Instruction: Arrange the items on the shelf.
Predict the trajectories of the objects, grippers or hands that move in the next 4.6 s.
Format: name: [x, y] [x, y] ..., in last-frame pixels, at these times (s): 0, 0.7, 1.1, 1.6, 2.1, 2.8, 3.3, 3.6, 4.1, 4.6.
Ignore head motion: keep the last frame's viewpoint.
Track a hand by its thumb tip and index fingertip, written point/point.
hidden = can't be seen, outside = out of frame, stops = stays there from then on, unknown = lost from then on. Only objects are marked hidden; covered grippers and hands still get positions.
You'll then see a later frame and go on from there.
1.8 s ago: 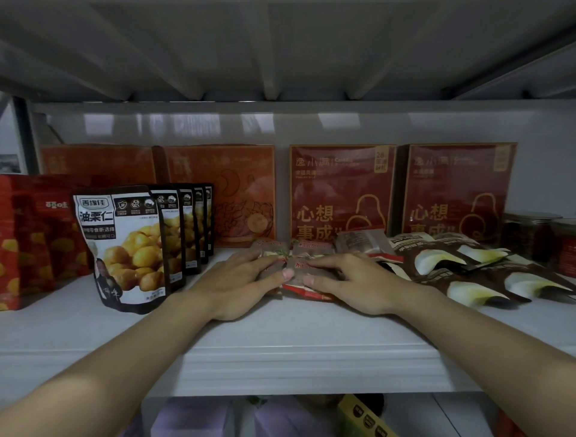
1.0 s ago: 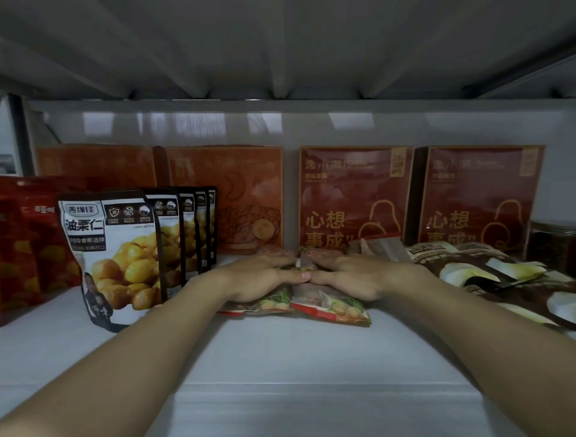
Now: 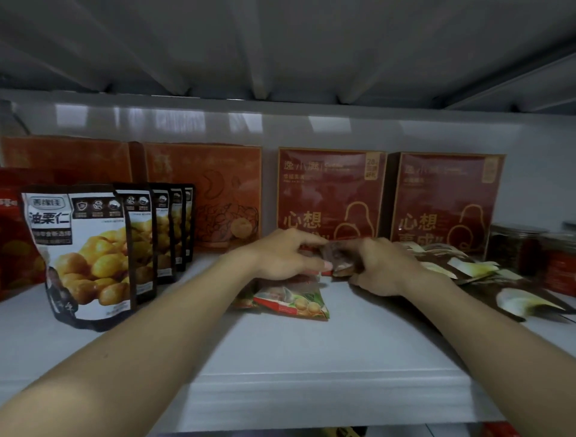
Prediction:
clear dried longan packet: [337, 259] [340, 237] [341, 231] [333, 223] [355, 249] [363, 292] [354, 294] stops
left hand: [331, 265]/[331, 242] [325, 250]/[319, 201] [323, 236]/[323, 216] [327, 219]/[302, 191] [336, 242]/[333, 206] [344, 290]/[335, 263] [337, 263]/[323, 243] [309, 271]/[297, 252] [305, 272]/[291, 253] [305, 275]/[289, 250]
right hand: [348, 274]/[330, 243] [356, 213]/[358, 193] [353, 219]/[366, 196] [347, 215]/[345, 231] [351, 216]/[358, 214] [342, 265]/[343, 269] [340, 241]/[347, 234] [323, 255]/[328, 250] [309, 259]/[318, 251] [307, 262]/[315, 250]

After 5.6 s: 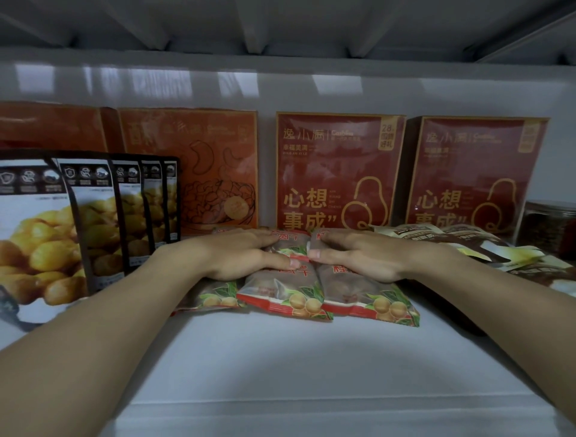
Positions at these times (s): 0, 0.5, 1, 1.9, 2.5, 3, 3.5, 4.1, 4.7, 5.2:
brown macadamia pouch: [441, 243] [441, 243] [441, 243] [489, 249] [501, 233] [546, 194] [513, 203] [486, 207] [493, 211] outside
brown macadamia pouch: [500, 250] [500, 250] [498, 249] [496, 245] [513, 235] [535, 180] [523, 198] [490, 243] [488, 244] hidden
left hand: [303, 263]/[284, 235] [302, 260]/[288, 234] [375, 248]/[356, 202] [474, 246]/[411, 223] [487, 262]/[435, 200] [519, 238]/[440, 146] [488, 233]/[431, 158] [468, 233]/[411, 167] [471, 236]/[421, 168] outside/[526, 165]
right hand: [307, 252]/[314, 232] [306, 246]/[316, 231] [404, 219]/[418, 197] [491, 243]/[505, 234] [494, 240]/[511, 194] [544, 201]/[515, 182] [533, 196]/[534, 190] [520, 229]/[520, 223] [518, 222]/[513, 228] [575, 205]/[570, 192]

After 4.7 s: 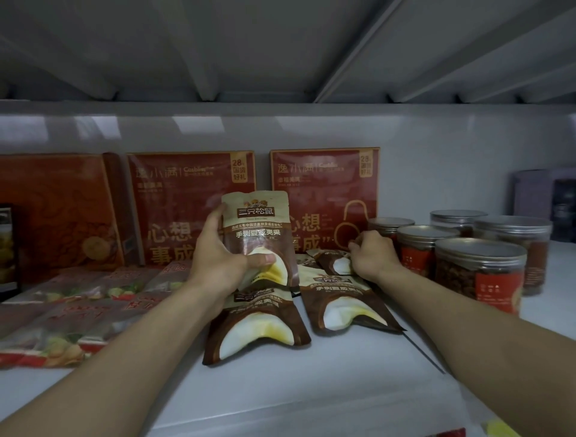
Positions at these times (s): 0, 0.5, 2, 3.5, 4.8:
brown macadamia pouch: [259, 241] [323, 237] [406, 306] hidden hidden
left hand: [276, 261]/[236, 202] [335, 272]/[296, 197] [318, 299]/[299, 281] [236, 280]/[217, 262] [244, 295]/[243, 264]
right hand: [352, 240]/[355, 246] [339, 229]/[345, 216] [354, 281]/[351, 275] [242, 286]/[250, 267] [247, 275]/[256, 257]

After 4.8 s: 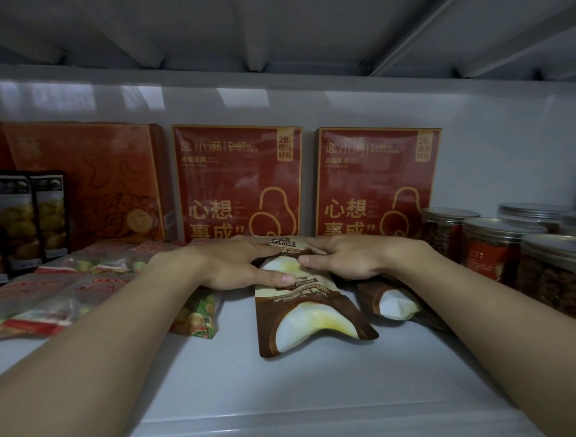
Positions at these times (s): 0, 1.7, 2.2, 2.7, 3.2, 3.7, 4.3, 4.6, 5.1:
left hand: [296, 279]/[288, 247] [320, 296]/[328, 270] [359, 266]/[350, 248] [407, 301]/[408, 283] [384, 270]/[366, 243] [378, 285]/[360, 260] [376, 288]/[357, 270] [376, 288]/[357, 268] [380, 285]/[358, 271]
right hand: [295, 258]/[300, 240] [363, 303]/[348, 277] [390, 255]/[374, 241] [430, 290]/[410, 272] [392, 255]/[384, 237] [380, 262]/[370, 255] [385, 263]/[375, 256] [381, 264]/[373, 255] [379, 258]/[376, 243]

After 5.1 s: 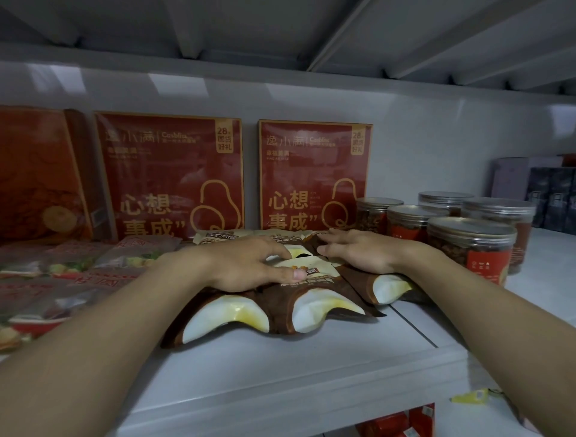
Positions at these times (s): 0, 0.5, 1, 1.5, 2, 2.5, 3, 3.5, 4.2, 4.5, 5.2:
left hand: [309, 270]/[296, 259] [299, 259]/[288, 258] [302, 248]/[289, 245] [278, 297]/[266, 259] [272, 259]/[253, 242] [266, 263]/[253, 246] [276, 286]/[268, 248] [276, 276]/[282, 256] [304, 253]/[294, 218] [334, 248]/[323, 210] [369, 224]/[367, 202]
right hand: [314, 245]/[314, 232] [315, 243]/[319, 234] [323, 242]/[326, 230] [342, 272]/[342, 256] [310, 258]/[319, 228] [305, 264]/[312, 240] [305, 260]/[313, 241] [310, 261]/[317, 243] [325, 237]/[337, 215] [346, 234]/[358, 204] [377, 202]/[374, 192]

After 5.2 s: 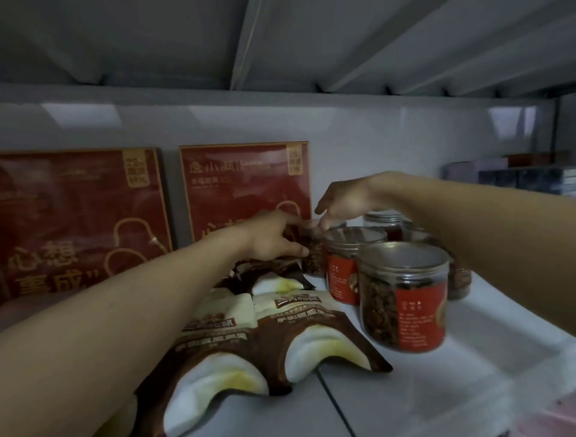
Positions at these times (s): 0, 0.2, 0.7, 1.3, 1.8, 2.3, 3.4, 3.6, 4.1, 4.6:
nut jar with red label: [317, 250] [315, 248] [311, 249] [310, 248] [309, 246] [304, 255] [304, 255] hidden hidden hidden
nut jar with red label: [349, 264] [349, 264] [349, 264] [349, 264] [349, 264] [336, 268] [335, 268] [332, 274] [364, 303] [364, 303]
nut jar with red label: [403, 296] [403, 296] [403, 296] [403, 296] [403, 296] [403, 296] [403, 296] [400, 297] [415, 305] [421, 313]
left hand: [309, 253]/[309, 227] [303, 251]/[308, 225] [308, 245]/[305, 218] [302, 239]/[305, 225] [305, 239]/[309, 215] [311, 250]/[318, 221] [322, 247]/[324, 224] [348, 267]/[343, 234] [407, 293]/[387, 257] [397, 287]/[383, 266]
right hand: [316, 227]/[316, 214] [306, 236]/[315, 224] [293, 225]/[316, 231] [300, 227]/[318, 230] [324, 223]/[333, 216] [323, 244]/[336, 236] [347, 227]/[352, 221] [387, 238]/[382, 231] [410, 259]/[404, 251] [423, 268]/[425, 263]

